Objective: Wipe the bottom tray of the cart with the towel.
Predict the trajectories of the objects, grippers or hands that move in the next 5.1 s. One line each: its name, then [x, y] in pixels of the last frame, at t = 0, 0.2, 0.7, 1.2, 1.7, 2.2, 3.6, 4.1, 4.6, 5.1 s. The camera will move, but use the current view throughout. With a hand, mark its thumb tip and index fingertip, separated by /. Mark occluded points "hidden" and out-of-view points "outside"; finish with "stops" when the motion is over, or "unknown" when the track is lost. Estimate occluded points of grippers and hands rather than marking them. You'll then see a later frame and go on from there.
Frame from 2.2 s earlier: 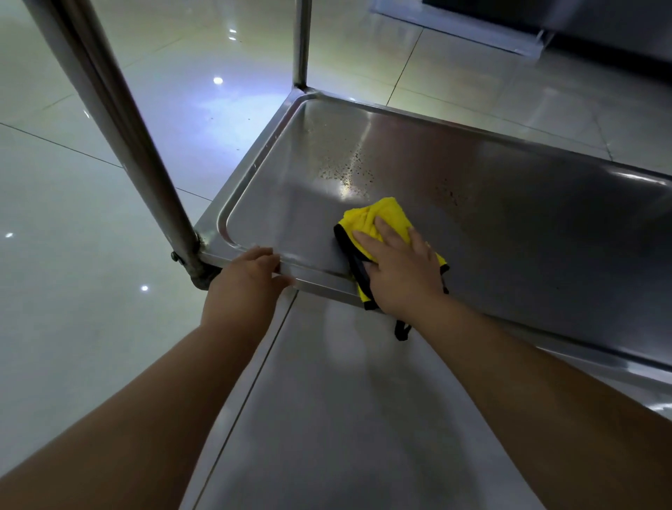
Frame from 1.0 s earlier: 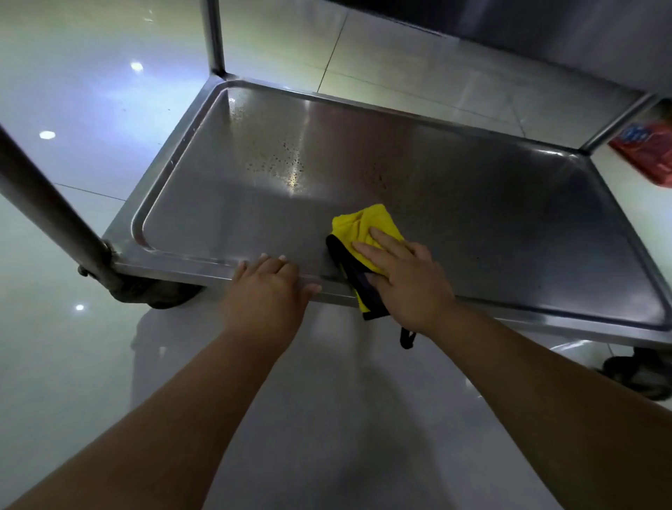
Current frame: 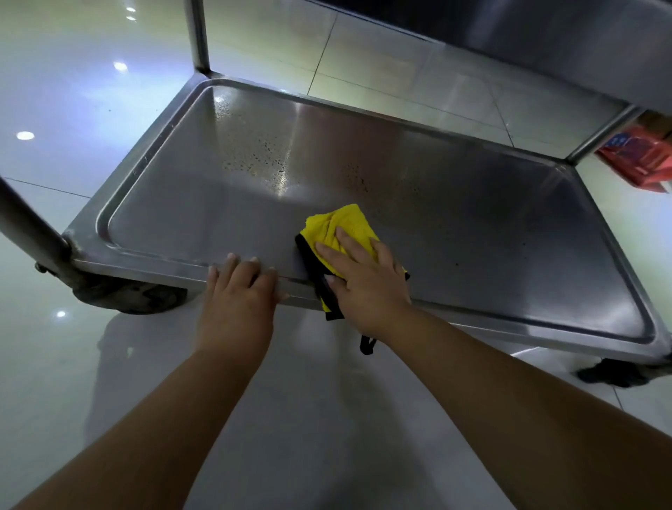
yellow towel with black trim: [342, 254] [334, 249] [421, 253] [380, 241] [434, 229] [351, 229] [422, 273] [472, 278] [407, 271] [372, 268]
left hand: [266, 306]/[265, 285] [267, 306]/[268, 289] [317, 281]/[308, 274] [332, 289]/[311, 273] [329, 292]/[304, 289] [327, 294]/[300, 286] [362, 307]/[336, 287] [364, 301]/[354, 288] [348, 305]/[332, 294] [324, 326]/[321, 316]
right hand: [327, 272]/[317, 239] [325, 265]/[311, 233] [409, 255]/[409, 221] [360, 243]/[355, 212] [420, 224]/[428, 197] [344, 234]/[334, 204] [411, 290]/[403, 259] [448, 282]/[449, 256] [391, 287]/[392, 256] [351, 288]/[344, 257]

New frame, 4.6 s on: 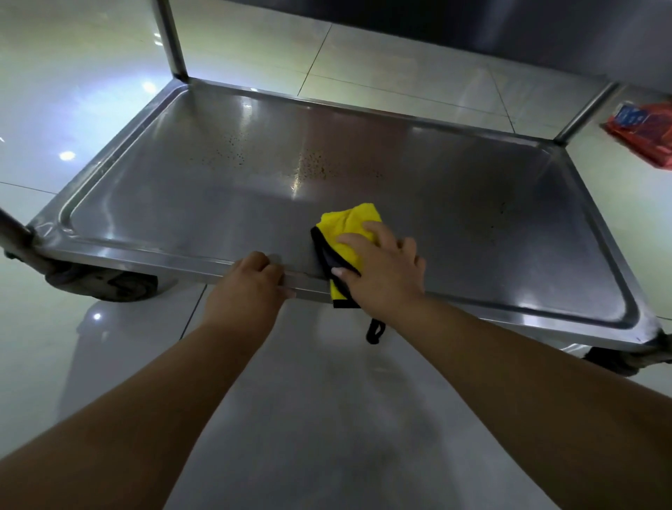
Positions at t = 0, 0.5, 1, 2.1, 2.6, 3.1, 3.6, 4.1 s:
yellow towel with black trim: [352, 249] [315, 247] [447, 258] [394, 259] [352, 246] [383, 228] [416, 218] [341, 209]
left hand: [289, 283]/[277, 274] [269, 304]/[265, 294] [313, 285]/[295, 273] [310, 275]/[304, 270] [290, 271]/[278, 259] [295, 254]/[280, 247] [295, 258]/[280, 262] [295, 258]/[282, 255]
right hand: [335, 266]/[338, 235] [292, 266]/[289, 237] [439, 265]/[440, 238] [377, 292]/[383, 257] [354, 270]/[346, 243] [360, 235]/[365, 219] [401, 217]/[421, 181] [335, 217]/[332, 183]

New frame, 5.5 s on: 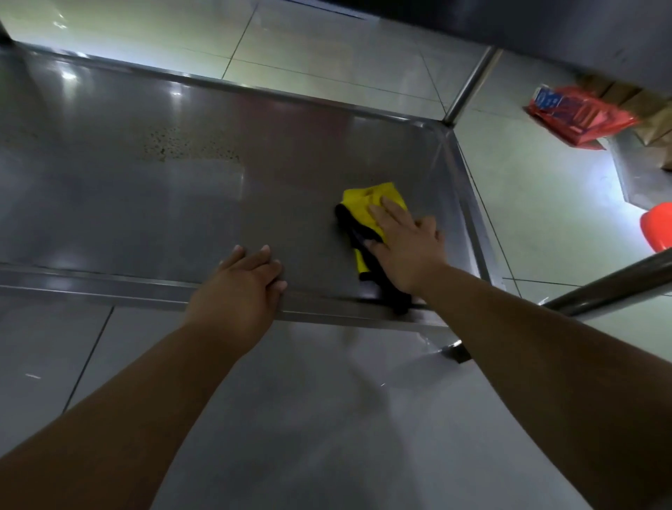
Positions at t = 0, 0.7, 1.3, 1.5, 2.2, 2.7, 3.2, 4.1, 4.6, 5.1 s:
yellow towel with black trim: [375, 231] [401, 250] [364, 273] [414, 264] [452, 285] [464, 269] [455, 249] [429, 224] [443, 223] [385, 223]
left hand: [279, 285]/[272, 283] [283, 279]/[284, 259] [298, 293]/[287, 261] [297, 289]/[296, 264] [320, 302]/[316, 280] [320, 301]/[315, 288] [327, 289]/[308, 287] [328, 283]/[321, 265] [330, 286]/[315, 267] [297, 286]/[288, 265]
right hand: [368, 237]/[373, 200] [396, 259]/[398, 221] [363, 296]/[353, 256] [407, 281]/[407, 243] [437, 301]/[445, 267] [458, 282]/[465, 242] [438, 243]/[454, 219] [408, 216]/[417, 192] [432, 220]/[438, 195] [387, 230]/[380, 195]

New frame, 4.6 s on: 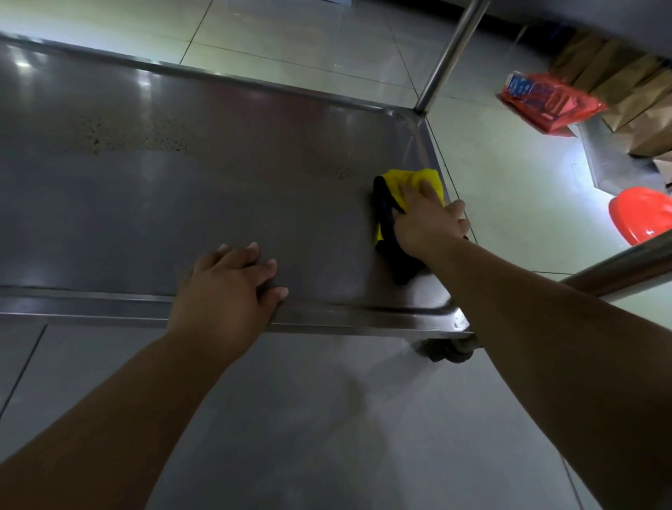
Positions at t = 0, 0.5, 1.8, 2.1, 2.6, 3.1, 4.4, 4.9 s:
yellow towel with black trim: [410, 213] [347, 215] [165, 252] [84, 264] [54, 290] [134, 300] outside outside
left hand: [285, 285]/[271, 264] [248, 287]/[239, 264] [20, 320]/[9, 289] outside outside outside outside outside
right hand: [398, 210]/[404, 184] [349, 222]/[341, 185] [162, 256]/[145, 223] [41, 296]/[55, 228] [89, 373]/[47, 268] [168, 365]/[149, 305] outside outside

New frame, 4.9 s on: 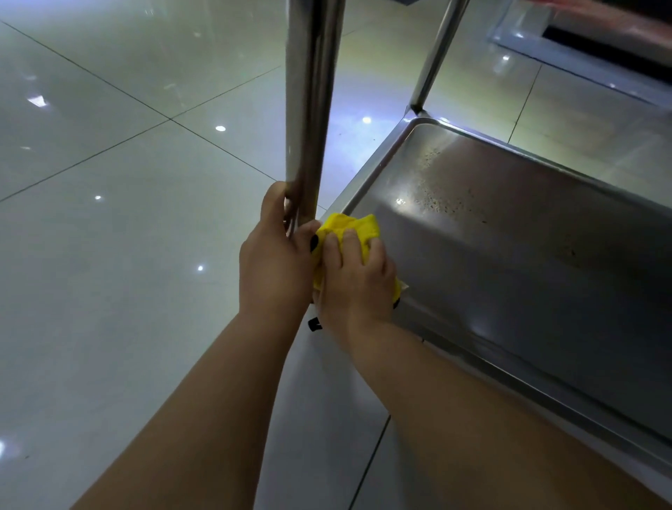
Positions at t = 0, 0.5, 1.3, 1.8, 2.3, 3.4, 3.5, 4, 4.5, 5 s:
yellow towel with black trim: [352, 252] [391, 279] [470, 318] [510, 338] [505, 336] [575, 377] [567, 374] outside [650, 415] outside
left hand: [309, 219]/[298, 186] [306, 222]/[301, 191] [356, 250]/[297, 211] [401, 334]/[413, 300] [411, 358]/[435, 308] [493, 382]/[512, 322] [493, 383]/[509, 320] [512, 391]/[518, 327] [561, 429]/[554, 354] [548, 420]/[560, 353]
right hand: [322, 284]/[339, 243] [361, 318]/[378, 270] [438, 353]/[456, 307] [486, 375]/[504, 326] [469, 368]/[496, 324] [522, 407]/[566, 359] [524, 413]/[561, 356] [627, 473]/outside [603, 469]/[649, 398] outside

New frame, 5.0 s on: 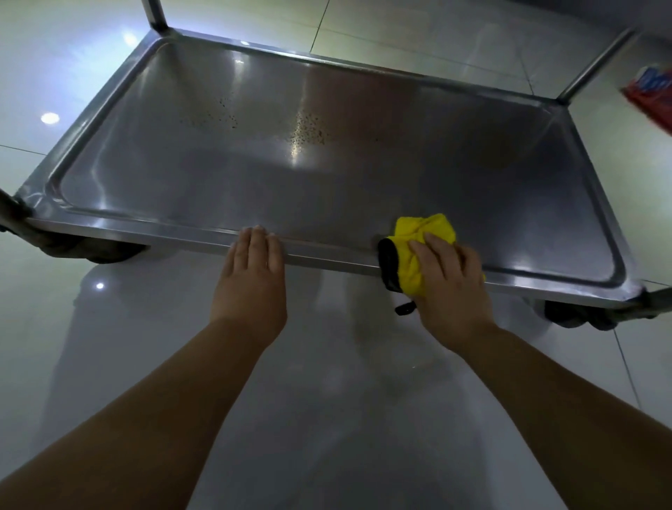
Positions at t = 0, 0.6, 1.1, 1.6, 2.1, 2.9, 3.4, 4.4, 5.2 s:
yellow towel with black trim: [421, 256] [370, 248] [445, 258] [424, 252] [488, 254] [528, 261] [510, 260] [590, 267] [600, 268]
left hand: [278, 278]/[270, 222] [289, 286]/[280, 228] [305, 283]/[294, 248] [359, 284]/[362, 259] [372, 282]/[373, 251] [391, 275]/[379, 245] [437, 289]/[432, 253] [461, 288]/[451, 247] [466, 292]/[455, 245]
right hand: [422, 301]/[419, 243] [366, 302]/[359, 236] [433, 294]/[428, 248] [422, 297]/[413, 242] [480, 311]/[481, 244] [513, 301]/[521, 249] [498, 303]/[505, 250] [573, 318]/[584, 258] [582, 314]/[598, 259]

